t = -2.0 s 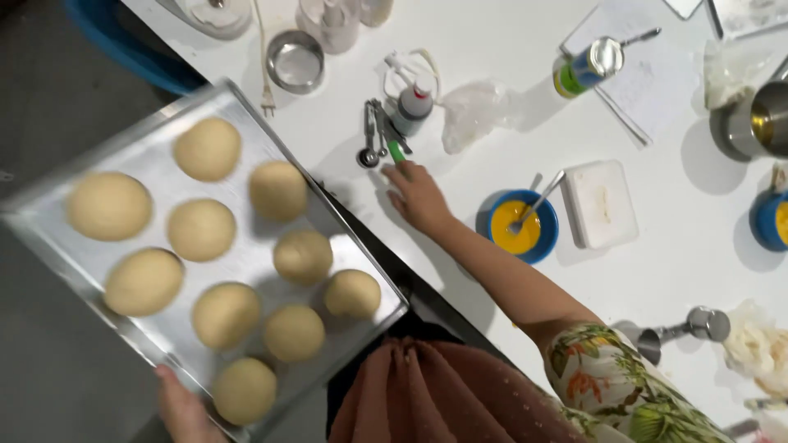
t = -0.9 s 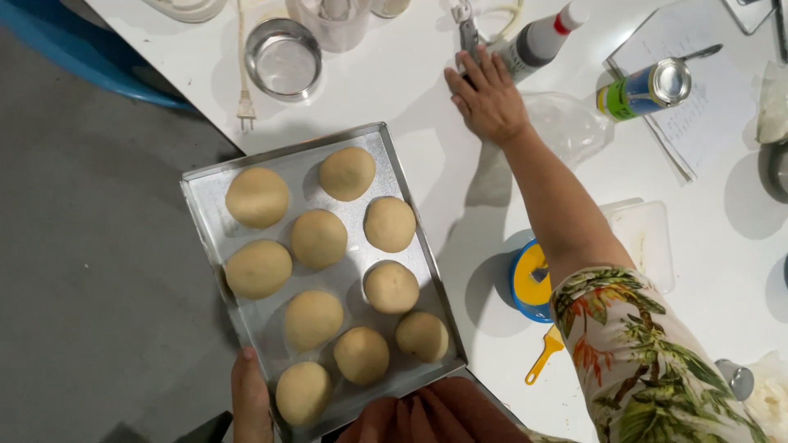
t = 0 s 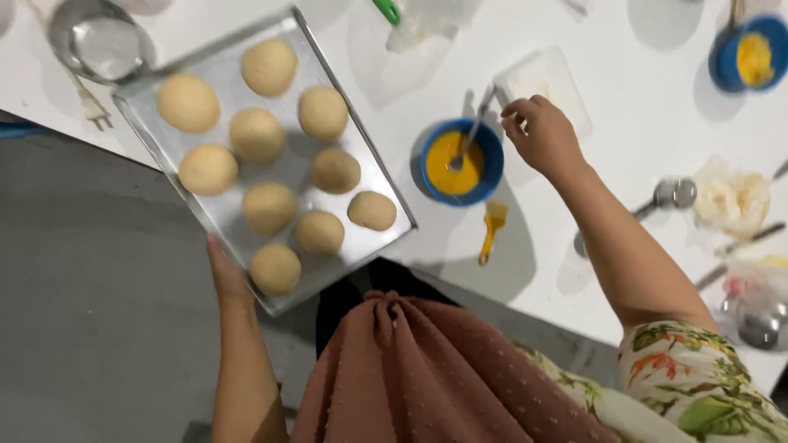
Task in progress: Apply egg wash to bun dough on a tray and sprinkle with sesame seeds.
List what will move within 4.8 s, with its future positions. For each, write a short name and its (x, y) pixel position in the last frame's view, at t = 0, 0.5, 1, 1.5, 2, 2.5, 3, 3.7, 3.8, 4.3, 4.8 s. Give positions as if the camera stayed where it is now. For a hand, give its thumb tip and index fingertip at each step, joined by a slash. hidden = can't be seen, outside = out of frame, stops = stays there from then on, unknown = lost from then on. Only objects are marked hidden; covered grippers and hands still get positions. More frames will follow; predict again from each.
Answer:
metal baking tray of dough buns: (267, 162) (269, 149) (265, 154) (265, 154) (266, 158) (258, 179) stops
yellow pastry brush: (491, 230) (480, 224) (487, 172) (474, 155) (511, 160) (412, 166) (406, 175) (400, 194) (416, 193) (476, 169) (491, 156)
left hand: (210, 237)/(227, 219) (210, 229)/(235, 207) (214, 267)/(250, 251) (229, 278)/(262, 260) (247, 267)/(255, 250) (243, 273)/(250, 256) (249, 274)/(253, 259) (248, 274)/(253, 256) (248, 274)/(253, 255) (257, 270)/(261, 256) (259, 263)/(267, 254)
right hand: (503, 129)/(504, 122) (478, 246)/(490, 250) (503, 178)/(507, 178) (491, 154)/(497, 160) (538, 165)/(541, 168) (446, 170)/(447, 174) (431, 183)/(438, 194) (421, 208)/(423, 210) (439, 206)/(440, 206) (491, 180)/(491, 174) (508, 171)/(502, 168)

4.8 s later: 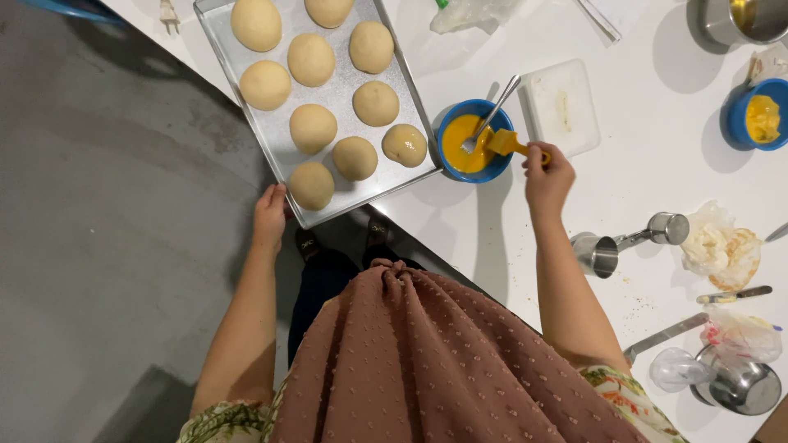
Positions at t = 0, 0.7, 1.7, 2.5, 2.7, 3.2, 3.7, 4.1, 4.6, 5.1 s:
yellow pastry brush: (515, 146) (400, 143) (393, 155) (430, 167) (497, 150) (491, 143) (506, 142) (501, 158) (409, 147) (354, 168)
left hand: (279, 187)/(288, 185) (260, 184)/(271, 179) (241, 173)/(257, 172) (239, 169)/(256, 169) (244, 171)/(259, 172) (259, 180)/(271, 178) (268, 180)/(275, 177) (284, 172)/(293, 174) (290, 167)/(295, 162) (285, 171)/(287, 162)
right hand: (526, 149)/(522, 148) (426, 147)/(419, 145) (411, 165)/(407, 159) (443, 178)/(443, 170) (507, 162)/(502, 156) (512, 138)/(510, 144) (522, 158)/(517, 158) (520, 163)/(514, 162) (444, 158)/(437, 157) (380, 167)/(374, 170)

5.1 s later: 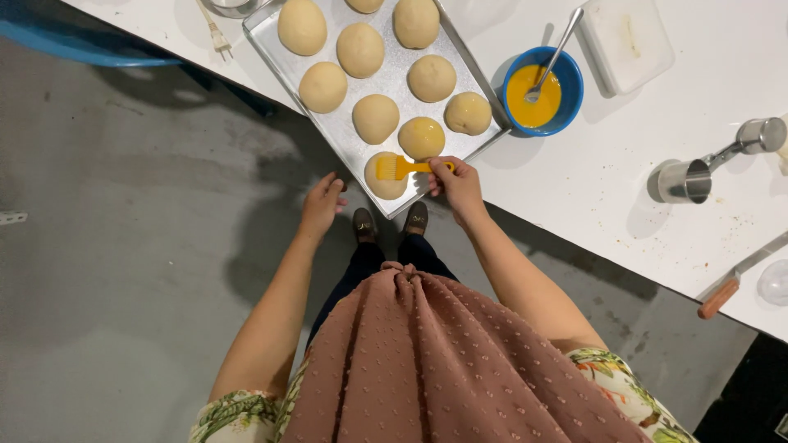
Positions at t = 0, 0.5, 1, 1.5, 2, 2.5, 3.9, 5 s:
yellow pastry brush: (409, 167) (404, 187) (432, 186) (436, 180) (388, 173) (462, 150) (570, 150) (416, 128)
left hand: (339, 183)/(337, 174) (335, 183)/(336, 175) (334, 184)/(338, 177) (330, 185)/(334, 178) (327, 185)/(334, 178) (322, 186)/(329, 179) (331, 191)/(333, 186) (320, 200)/(328, 193)
right hand: (435, 162)/(429, 166) (433, 177)/(425, 178) (462, 183)/(454, 181) (456, 176)/(451, 175) (387, 160)/(397, 168) (490, 134)/(487, 141) (598, 158)/(586, 161) (438, 105)/(433, 113)

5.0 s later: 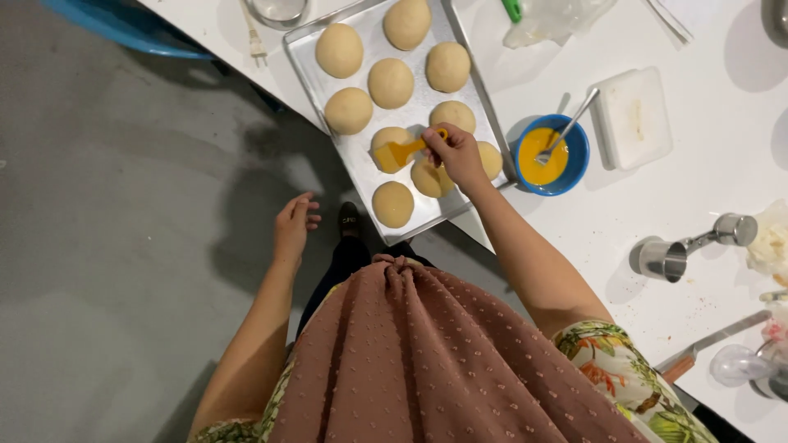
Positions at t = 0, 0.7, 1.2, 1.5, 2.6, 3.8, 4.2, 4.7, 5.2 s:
yellow pastry brush: (408, 149) (409, 145) (454, 134) (420, 165) (549, 176) (512, 128) (487, 119) (489, 119) (512, 116)
left hand: (303, 200)/(312, 194) (296, 196)/(305, 191) (296, 196)/(307, 191) (296, 194)/(307, 190) (314, 189)/(323, 185) (314, 209)/(320, 202) stops
right hand: (432, 131)/(426, 137) (429, 124)/(426, 132) (475, 120)/(470, 128) (443, 147)/(438, 151) (566, 170)/(562, 172) (548, 123)/(540, 135) (508, 109)/(501, 116) (522, 111)/(514, 117) (534, 110)/(526, 118)

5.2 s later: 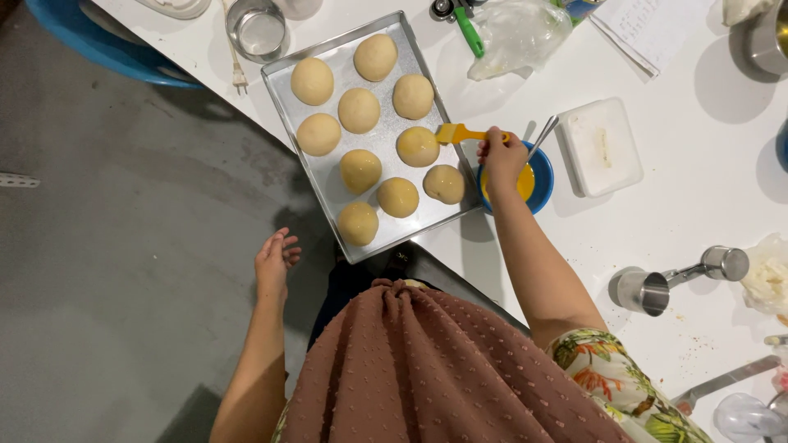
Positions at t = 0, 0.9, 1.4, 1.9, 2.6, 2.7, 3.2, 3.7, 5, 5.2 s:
yellow pastry brush: (468, 134) (468, 124) (527, 185) (534, 183) (428, 161) (436, 163) (457, 113) (449, 91) (431, 119) (445, 122)
left hand: (278, 235)/(287, 229) (277, 232)/(286, 227) (291, 228)/(300, 223) (287, 219)/(295, 214) (256, 219)/(268, 214) (255, 217)/(266, 212) (249, 207)/(261, 203) (242, 209)/(255, 205) (249, 204)/(261, 199) (249, 204)/(261, 200)
right hand: (488, 127)/(482, 135) (488, 116)/(484, 121) (547, 172)/(539, 178) (561, 176)/(548, 183) (450, 150)/(443, 154) (456, 153)/(449, 157) (497, 106)/(485, 111) (473, 80)/(466, 90) (460, 108)/(453, 112) (468, 114)/(462, 117)

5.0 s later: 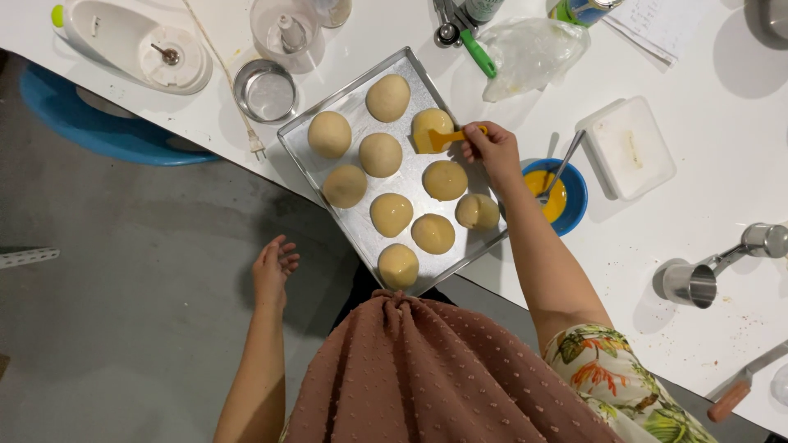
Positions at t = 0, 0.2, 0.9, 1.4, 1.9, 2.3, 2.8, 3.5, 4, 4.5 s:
yellow pastry brush: (447, 138) (461, 139) (556, 200) (568, 206) (572, 208) (474, 156) (400, 151) (413, 153) (439, 143) (413, 162)
left hand: (274, 244)/(284, 236) (274, 244)/(284, 237) (311, 234)/(320, 228) (317, 242)/(323, 235) (327, 230)/(326, 222) (339, 227)/(320, 214) (346, 236)/(328, 220) stops
right hand: (476, 124)/(469, 128) (485, 129)/(478, 132) (573, 189)/(568, 193) (579, 199)/(575, 202) (609, 210)/(596, 217) (516, 149)/(508, 160) (412, 124)/(414, 137) (446, 124)/(442, 136) (462, 124)/(458, 132) (429, 145)/(426, 150)

